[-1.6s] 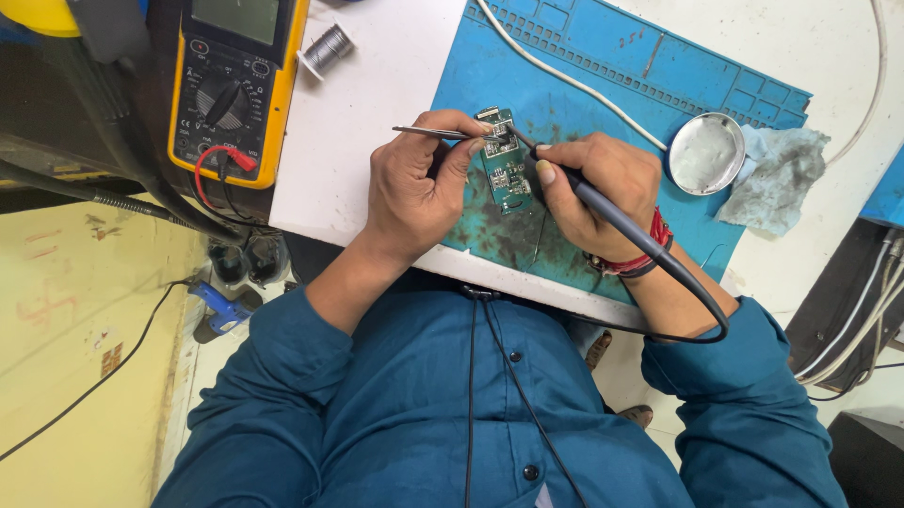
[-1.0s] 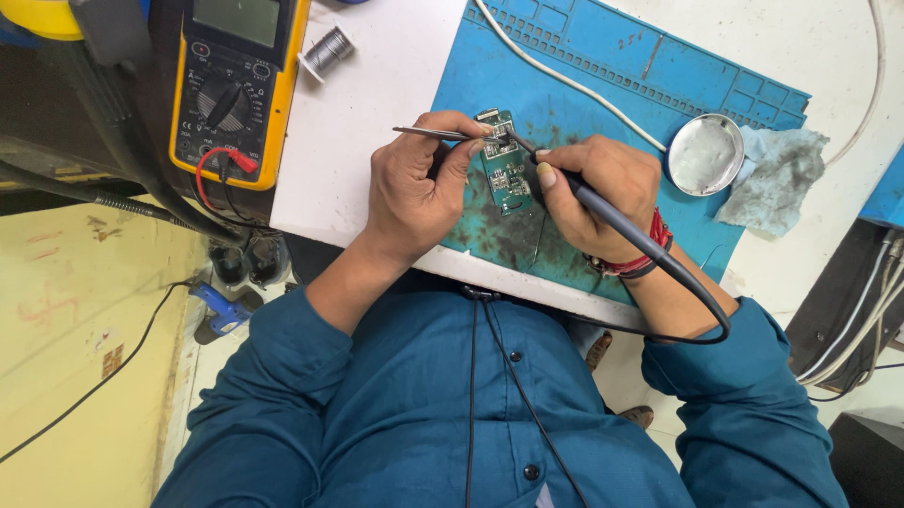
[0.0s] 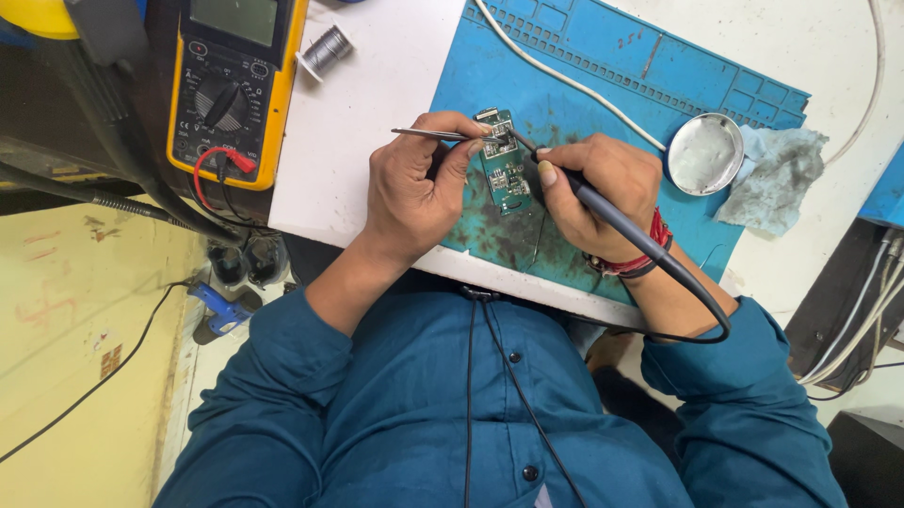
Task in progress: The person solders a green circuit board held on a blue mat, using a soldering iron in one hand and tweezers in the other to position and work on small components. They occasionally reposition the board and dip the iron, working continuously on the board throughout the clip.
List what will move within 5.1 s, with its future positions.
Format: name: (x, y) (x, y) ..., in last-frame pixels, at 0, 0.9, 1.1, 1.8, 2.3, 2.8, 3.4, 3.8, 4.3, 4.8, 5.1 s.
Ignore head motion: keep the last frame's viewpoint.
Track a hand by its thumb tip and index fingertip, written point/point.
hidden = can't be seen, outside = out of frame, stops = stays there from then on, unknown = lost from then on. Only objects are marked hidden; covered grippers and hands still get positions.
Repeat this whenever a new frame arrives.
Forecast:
grey soldering iron: (610, 212) (608, 212) (614, 215) (535, 228) (514, 221) (514, 233) (601, 268) (561, 288) (612, 302) (597, 294) (596, 294)
metal tweezers: (439, 134) (440, 135) (439, 134) (423, 162) (353, 145) (375, 172) (419, 161) (470, 180) stops
green circuit board: (503, 162) (503, 162) (504, 162) (497, 159) (488, 174) (480, 188) (521, 194) (528, 190) stops
left hand: (475, 139)/(476, 131) (476, 139)/(476, 131) (476, 140)/(476, 130) (451, 170)/(449, 154) (396, 148)/(386, 128) (414, 176)/(409, 154) (467, 176)/(463, 152) (506, 192)/(507, 180) stops
right hand: (546, 163)/(548, 156) (545, 163)/(548, 155) (553, 165)/(555, 158) (510, 215)/(513, 164) (512, 196)/(489, 159) (509, 203)/(510, 165) (573, 216)/(612, 172) (537, 250)/(555, 220) (570, 245)/(581, 237) (560, 239)/(569, 238) (560, 239)/(567, 238)

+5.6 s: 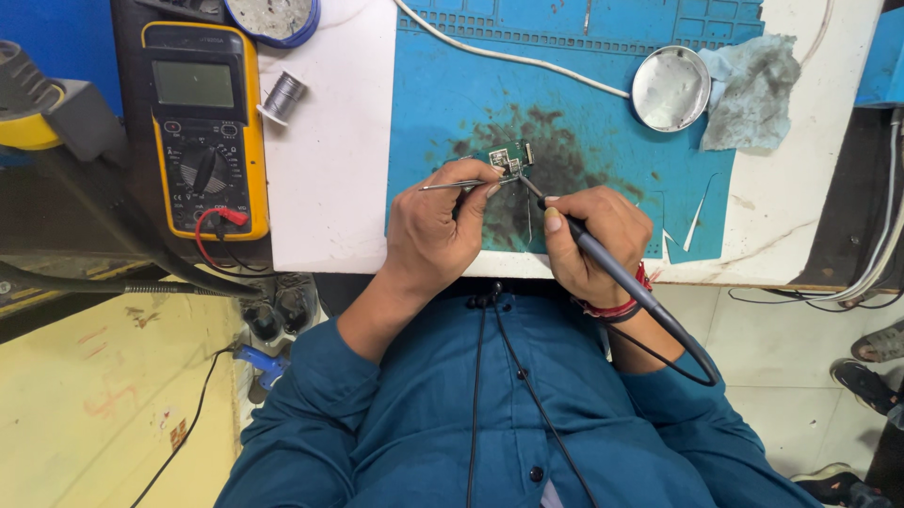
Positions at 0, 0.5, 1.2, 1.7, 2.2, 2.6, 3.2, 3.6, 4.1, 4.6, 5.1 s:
grey soldering iron: (600, 255) (621, 272) (621, 273) (602, 257) (601, 257) (599, 257) (602, 255) (602, 256) (613, 270) (600, 258) (599, 258)
right hand: (551, 209)/(560, 208) (559, 223)/(568, 229) (561, 222)/(568, 228) (551, 210)/(560, 209) (550, 209)/(558, 208) (550, 211)/(558, 208) (552, 208)/(561, 206) (552, 211)/(559, 210) (553, 221)/(560, 223) (552, 208)/(560, 209) (550, 212)/(557, 209)

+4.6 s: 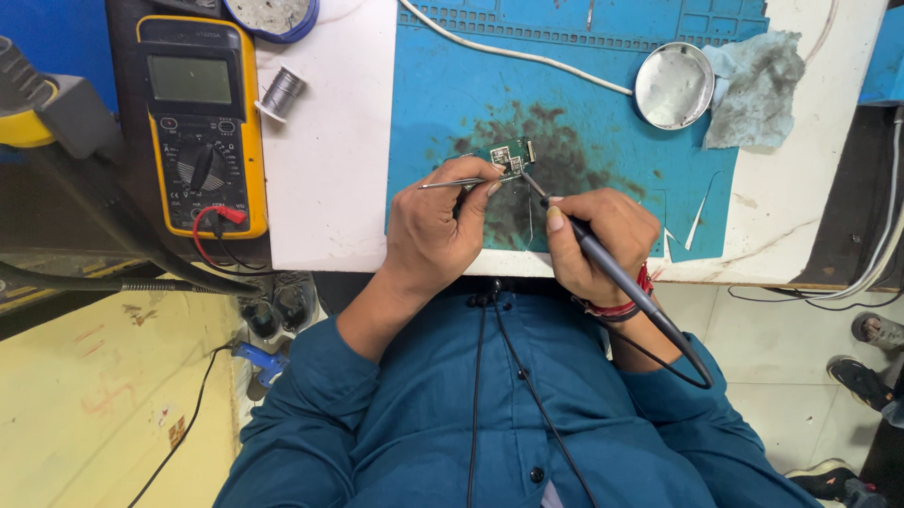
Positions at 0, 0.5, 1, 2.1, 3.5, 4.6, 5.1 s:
grey soldering iron: (602, 257) (601, 258) (600, 260) (710, 188) (555, 210) (616, 233) (620, 237)
metal tweezers: (463, 182) (463, 182) (463, 181) (456, 187) (364, 159) (446, 173) (446, 174)
green circuit board: (507, 161) (507, 162) (506, 161) (505, 170) (514, 174) (497, 179) (498, 179)
left hand: (494, 183)/(490, 172) (493, 181)/(490, 172) (494, 181)/(490, 172) (497, 186)/(490, 166) (415, 163)/(399, 155) (483, 170)/(478, 159) (481, 170)/(477, 159)
right hand: (554, 207)/(561, 207) (552, 210)/(559, 208) (551, 209)/(558, 207) (726, 156)/(676, 154) (516, 192)/(547, 134) (548, 186)/(558, 191) (550, 188)/(560, 192)

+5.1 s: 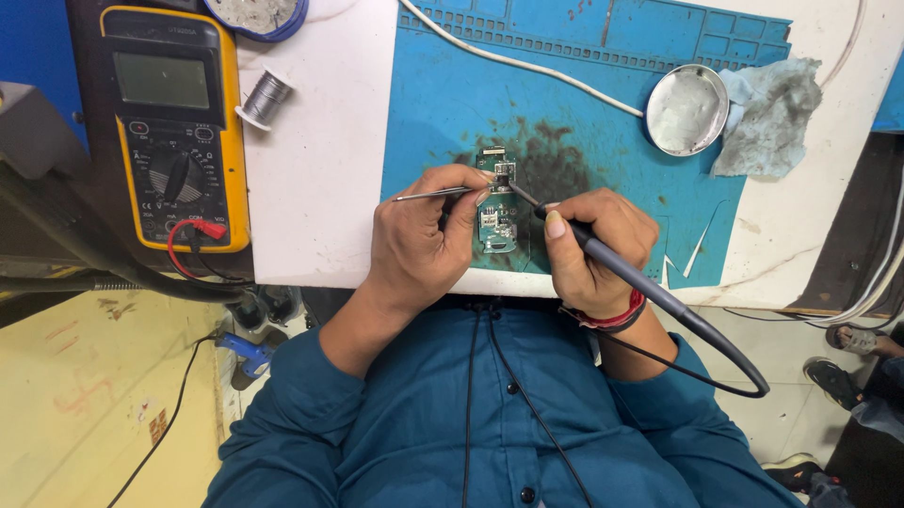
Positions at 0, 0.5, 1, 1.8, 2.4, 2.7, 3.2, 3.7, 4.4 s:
grey soldering iron: (621, 268) (616, 263) (611, 259) (607, 262) (612, 265) (603, 261) stops

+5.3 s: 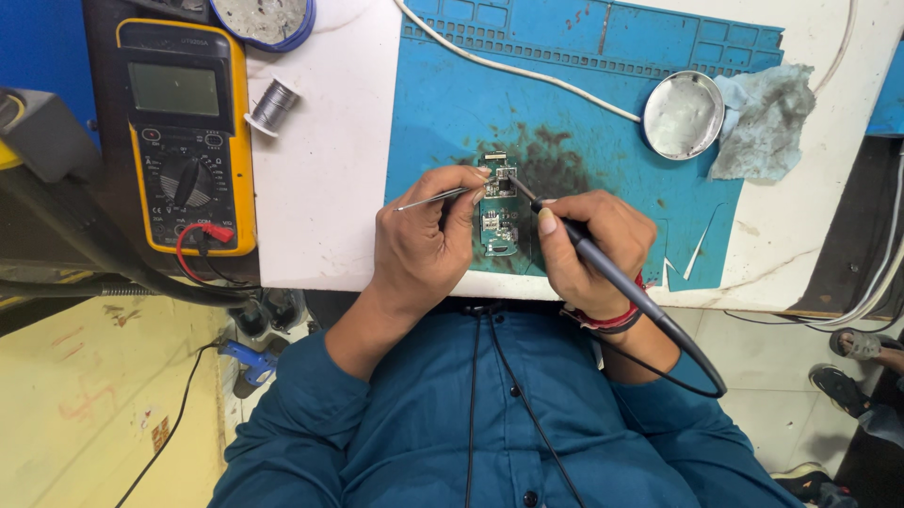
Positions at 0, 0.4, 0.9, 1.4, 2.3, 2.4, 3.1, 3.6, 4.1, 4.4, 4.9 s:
grey soldering iron: (603, 265) (607, 263) (604, 249) (583, 241) (591, 279) stops
right hand: (543, 211)/(553, 212) (551, 207)/(558, 210) (556, 196)/(567, 172) (549, 206)/(576, 176) (538, 224)/(546, 218) stops

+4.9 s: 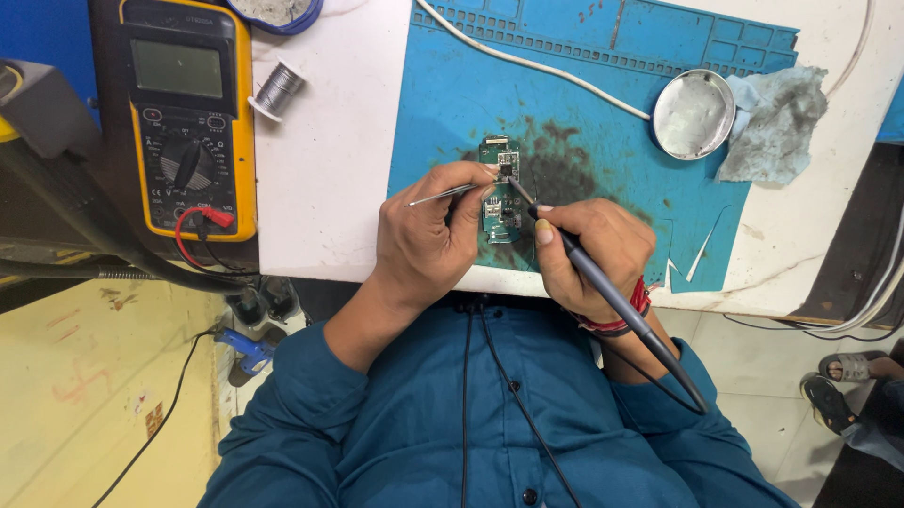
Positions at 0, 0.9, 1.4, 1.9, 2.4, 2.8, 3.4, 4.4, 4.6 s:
grey soldering iron: (593, 274) (591, 277) (589, 277) (586, 275) (578, 260) (546, 237) (553, 232) (559, 240) (558, 240)
metal tweezers: (451, 192) (446, 189) (446, 188) (447, 187) (434, 184) (439, 178) (420, 178) (201, 13) hidden
green circuit board: (501, 190) (501, 191) (501, 191) (500, 190) (500, 190) (496, 172) stops
left hand: (487, 184)/(481, 173) (484, 182)/(482, 171) (485, 182)/(481, 171) (484, 182)/(481, 170) (478, 180)/(475, 167) (477, 187)/(474, 179) (465, 172)/(459, 157) outside outside/(266, 17)
right hand: (546, 220)/(550, 217) (541, 222)/(547, 216) (538, 221)/(544, 214) (538, 222)/(544, 216) (531, 213)/(540, 185) (514, 222)/(528, 170) (533, 199)/(538, 163) (520, 206)/(545, 166) (518, 208)/(543, 166)

